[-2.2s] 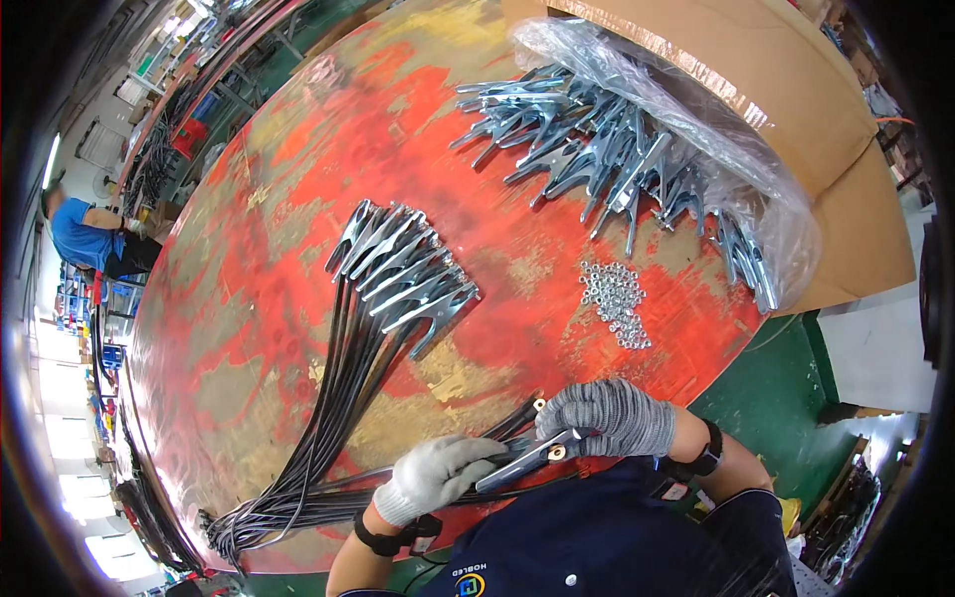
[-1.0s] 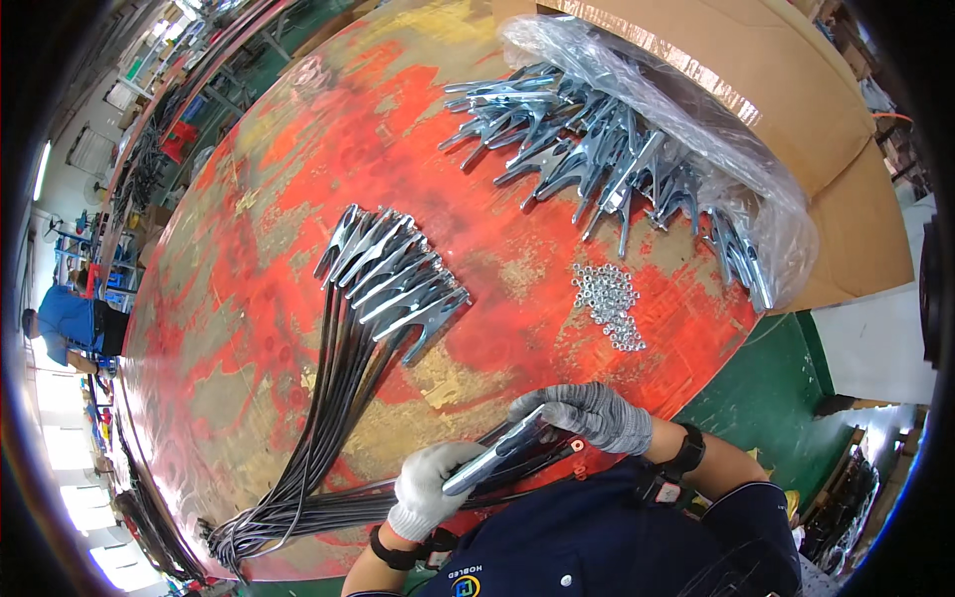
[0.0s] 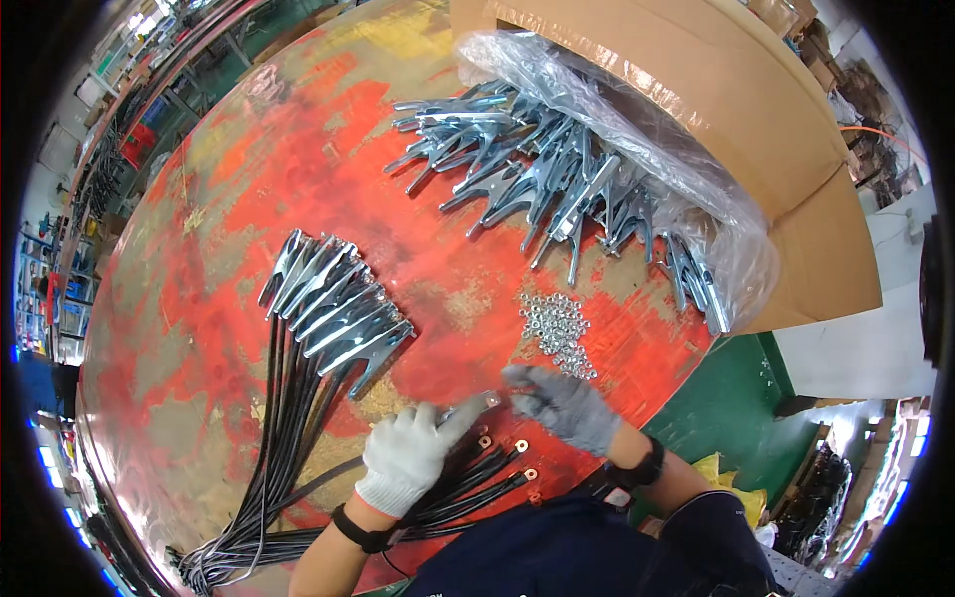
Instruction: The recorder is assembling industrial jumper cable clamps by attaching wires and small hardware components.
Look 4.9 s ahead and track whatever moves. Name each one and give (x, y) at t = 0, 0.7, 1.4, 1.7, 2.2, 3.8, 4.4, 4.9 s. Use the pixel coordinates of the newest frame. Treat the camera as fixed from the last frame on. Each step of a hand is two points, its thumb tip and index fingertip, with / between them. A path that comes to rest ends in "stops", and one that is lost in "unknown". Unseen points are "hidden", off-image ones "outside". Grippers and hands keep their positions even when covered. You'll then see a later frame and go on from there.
silver spring clamp: (460, 412) (463, 418) (459, 418) (461, 418) (460, 419) (463, 418) (471, 413) (408, 337)
black cable with copper lug: (324, 478) (327, 475) (327, 476) (327, 475) (326, 476) (325, 477) (332, 479) (317, 438)
small silver nut: hidden (556, 374) (496, 401) (496, 399) (494, 400) (494, 400) (504, 395) (424, 320)
left hand: (454, 433)/(474, 400) (458, 432)/(477, 403) (458, 435)/(480, 403) (458, 434)/(479, 402) (461, 433)/(479, 402) (454, 429)/(478, 400) (462, 428)/(482, 398) (396, 370)/(386, 318)
right hand: (518, 402)/(507, 384) (555, 394)/(561, 377) (501, 413)/(503, 395) (501, 414)/(498, 392) (500, 413)/(497, 389) (504, 423)/(505, 390) (524, 423)/(510, 395) (666, 351)/(675, 317)

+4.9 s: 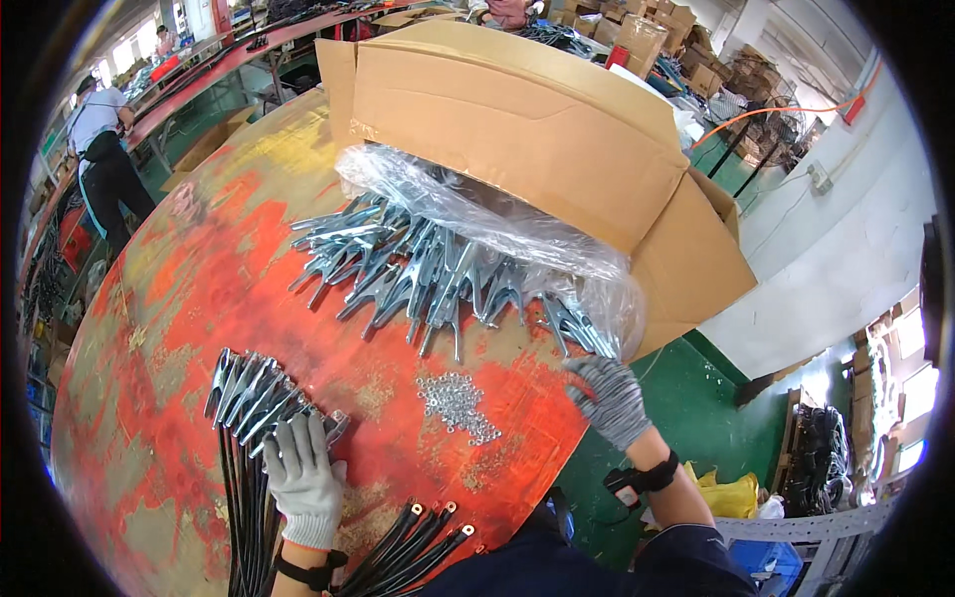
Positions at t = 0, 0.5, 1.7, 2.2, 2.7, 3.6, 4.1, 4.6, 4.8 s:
silver spring clamp: hidden hidden (536, 458) (468, 499) (464, 492) (417, 532) (473, 501) (416, 530) (411, 536)
black cable with copper lug: hidden hidden outside (307, 592) (300, 590) outside stops
left hand: (329, 462)/(309, 418) (326, 488)/(301, 447) (368, 571)/(362, 559) (394, 541)/(387, 524) (386, 538)/(379, 521) (376, 558)/(384, 541) (375, 549)/(373, 532) (378, 555)/(379, 539) (380, 559)/(383, 544)
right hand: (562, 395)/(563, 364) (552, 283)/(562, 258) (513, 435)/(513, 416) (457, 490)/(455, 467) (455, 495)/(451, 458) (459, 524)/(435, 508) (505, 490)/(485, 448) (449, 526)/(420, 502) (448, 525)/(421, 509)

